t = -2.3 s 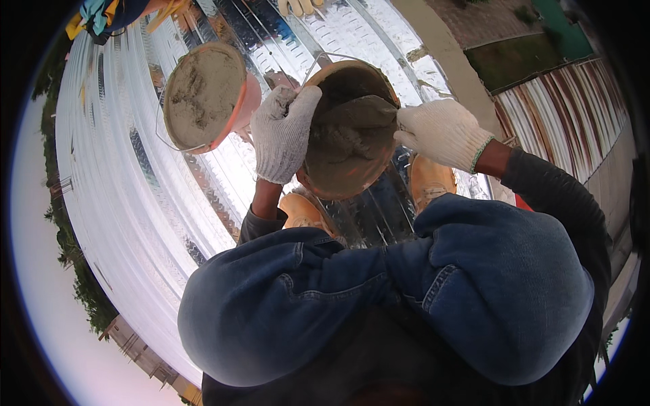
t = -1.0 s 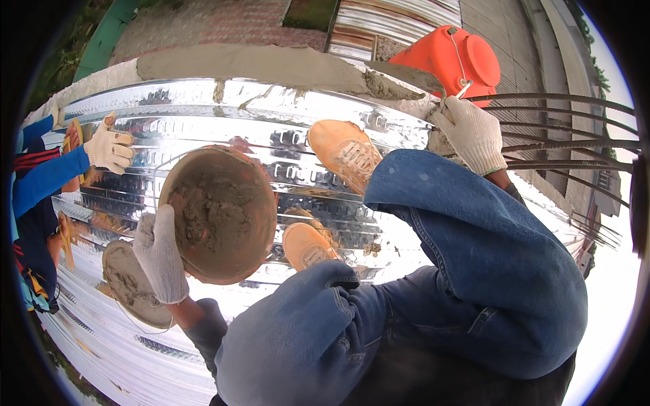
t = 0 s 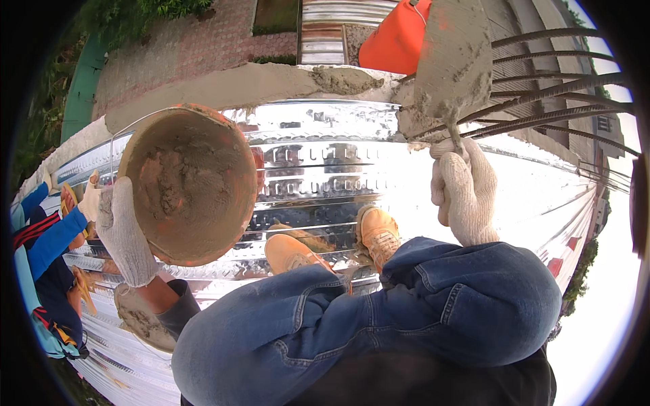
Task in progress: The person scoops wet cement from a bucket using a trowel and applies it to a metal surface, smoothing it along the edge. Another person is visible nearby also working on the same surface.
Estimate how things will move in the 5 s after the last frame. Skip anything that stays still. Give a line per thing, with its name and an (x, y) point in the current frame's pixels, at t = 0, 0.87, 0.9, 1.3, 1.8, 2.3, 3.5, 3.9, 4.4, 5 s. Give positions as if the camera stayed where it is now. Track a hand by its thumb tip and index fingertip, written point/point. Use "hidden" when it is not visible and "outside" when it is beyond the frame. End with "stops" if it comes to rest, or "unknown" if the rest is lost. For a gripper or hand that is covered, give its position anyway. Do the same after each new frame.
cement-stained orange bucket: (188, 184) (191, 208) (190, 206) (180, 205) (188, 192) (187, 192) (237, 182) (217, 190) (213, 200) (202, 208)
wooden-handled metal trowel: (454, 86) (349, 69) (350, 68) (348, 68) (345, 62) (342, 65) (304, 197) (398, 97) (381, 100) (377, 86)
left hand: (120, 189)/(122, 183) (145, 253)/(154, 264) (144, 252)/(153, 263) (135, 249)/(144, 252) (137, 219)/(149, 229) (132, 212)/(145, 225) (154, 182)/(163, 188) (151, 220)/(157, 217) (152, 235)/(160, 232) (147, 240)/(151, 230)
right hand: (444, 149)/(433, 152) (358, 106)/(368, 97) (358, 105)/(368, 97) (357, 105)/(366, 97) (357, 99)/(369, 94) (351, 102)/(361, 97) (341, 209)/(352, 209) (423, 128)/(424, 149) (410, 132)/(408, 150) (390, 120)/(403, 118)

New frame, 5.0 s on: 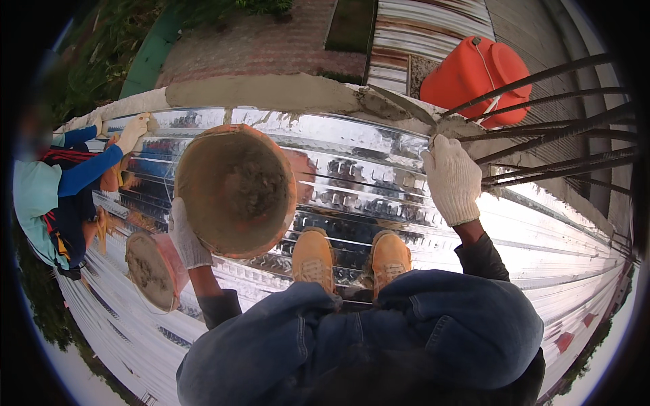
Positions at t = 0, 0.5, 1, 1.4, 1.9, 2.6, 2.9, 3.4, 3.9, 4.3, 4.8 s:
cement-stained orange bucket: (236, 191) (234, 193) (232, 196) (236, 193) (233, 196) (220, 196) (228, 193) (229, 191) (247, 184) (306, 182) (292, 178)
wooden-handled metal trowel: (419, 116) (427, 121) (359, 103) (325, 72) (410, 116) (364, 111) (390, 117) (378, 136) (413, 141) (351, 144) (306, 208)
left hand: (178, 202)/(184, 195) (175, 206)/(183, 197) (175, 207)/(182, 200) (178, 200)/(186, 194) (175, 208)/(182, 200) (168, 205)/(177, 198) (173, 202)/(182, 194) (172, 201)/(180, 193) (176, 195)/(183, 190) (289, 168)/(282, 160) (240, 161)/(241, 170)
right hand: (426, 151)/(439, 152) (421, 159)/(431, 154) (379, 128)/(383, 122) (350, 93)/(353, 90) (411, 150)/(408, 157) (363, 139)/(371, 151) (396, 137)/(393, 156) (386, 171)/(396, 171) (414, 192)/(422, 186) (386, 186)/(386, 168) (334, 227)/(347, 220)

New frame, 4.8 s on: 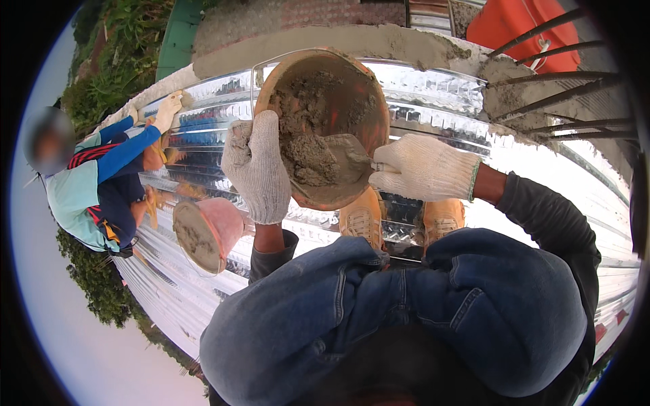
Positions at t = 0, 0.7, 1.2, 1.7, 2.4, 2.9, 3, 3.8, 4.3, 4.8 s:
cement-stained orange bucket: (323, 128) (299, 131) (317, 127) (306, 122) (291, 117) (325, 108) (327, 107) (322, 117) (299, 118) (291, 120)
wooden-handled metal trowel: (345, 159) (506, 74) (354, 67) (331, 91) (287, 89) (336, 57) (346, 52) (350, 69) (324, 102) (306, 138)
left hand: (263, 117)/(268, 126) (221, 134)/(226, 133) (265, 108)/(267, 121) (238, 107)/(245, 106) (222, 82)/(234, 83) (276, 51)/(279, 69) (281, 51)/(280, 67) (267, 97)/(270, 104) (222, 98)/(232, 90) (209, 100)/(218, 90)
right hand: (376, 178)/(391, 170) (520, 123)/(529, 105) (411, 112)/(407, 90) (389, 146)/(379, 127) (356, 114)/(334, 84) (400, 123)/(391, 102) (408, 103)/(401, 84) (401, 124)/(400, 114) (390, 153)/(382, 130) (364, 162)/(351, 142)

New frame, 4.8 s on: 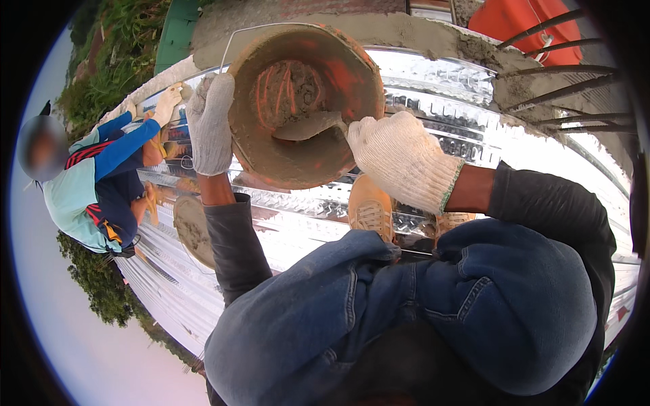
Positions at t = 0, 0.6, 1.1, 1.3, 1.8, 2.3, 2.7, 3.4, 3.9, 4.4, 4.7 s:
cement-stained orange bucket: (305, 105) (310, 99) (320, 101) (336, 98) (315, 104) (344, 104) (345, 100) (334, 121) (338, 125) (318, 116) (312, 118)
wooden-handled metal trowel: (321, 124) (316, 74) (323, 78) (349, 146) (341, 116) (364, 78) (372, 110) (369, 120) (351, 150) (440, 109) (514, 65)
left hand: (217, 82)/(227, 72) (237, 63)/(246, 62) (251, 63)/(258, 68) (270, 54)/(277, 61) (229, 75)/(238, 69) (285, 63)/(289, 69) (278, 57)/(285, 66) (289, 129)/(283, 123) (256, 155)/(246, 141) (223, 123)/(234, 121) (215, 124)/(226, 119)
right hand: (382, 150)/(369, 129) (393, 104)/(349, 93) (391, 136)/(380, 108) (401, 188)/(399, 166) (405, 161)/(394, 136) (413, 138)/(408, 116) (420, 167)/(419, 155) (395, 128)/(421, 141) (381, 168)/(401, 180) (474, 161)/(485, 166) (530, 113)/(542, 114)

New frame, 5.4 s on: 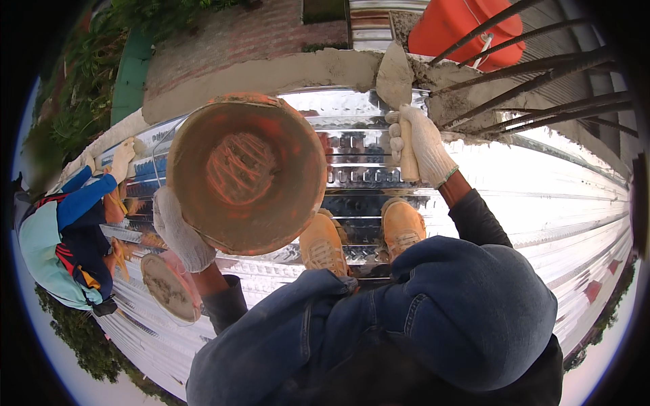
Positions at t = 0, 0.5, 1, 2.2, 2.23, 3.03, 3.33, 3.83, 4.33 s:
wooden-handled metal trowel: (396, 89) (380, 82) (421, 93) (345, 92) (347, 91) (420, 86) (417, 82) (395, 88) (412, 83)
right hand: (403, 107)/(389, 118) (382, 99)/(382, 121) (415, 105)/(408, 119) (358, 101)/(353, 115) (363, 100)/(357, 114) (436, 98)/(427, 106) (431, 93)/(421, 101) (407, 104)/(400, 120) (417, 96)/(409, 109)

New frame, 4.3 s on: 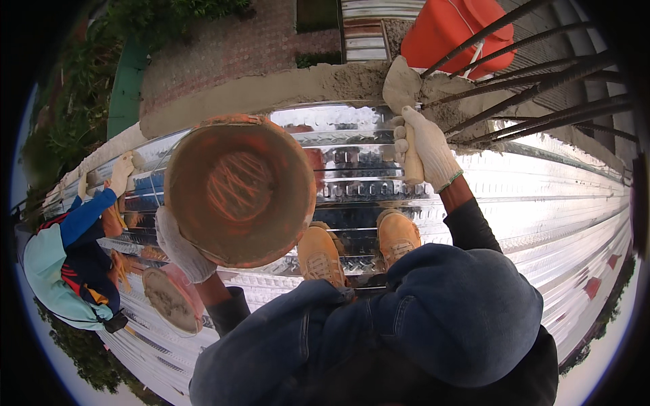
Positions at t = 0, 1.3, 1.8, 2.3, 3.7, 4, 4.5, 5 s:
cement-stained orange bucket: (240, 191) (245, 192) (249, 193) (245, 195) (246, 190) (246, 187) (245, 195) (235, 209)
wooden-handled metal trowel: (402, 95) (395, 54) (360, 58) (371, 100) (408, 109) (305, 106) (346, 95) (288, 96)
left hand: (163, 214)/(166, 205) (172, 227)/(179, 220) (180, 226)/(192, 222) (186, 223)/(192, 219) (179, 219)/(191, 210) (180, 217)/(192, 209) (184, 229)/(191, 215) (183, 245)/(190, 234)
right hand: (407, 109)/(400, 122) (394, 101)/(404, 103) (387, 77)/(388, 73) (394, 138)/(403, 128) (407, 143)/(408, 150) (332, 123)/(319, 133) (362, 111)/(352, 122) (301, 122)/(313, 131)

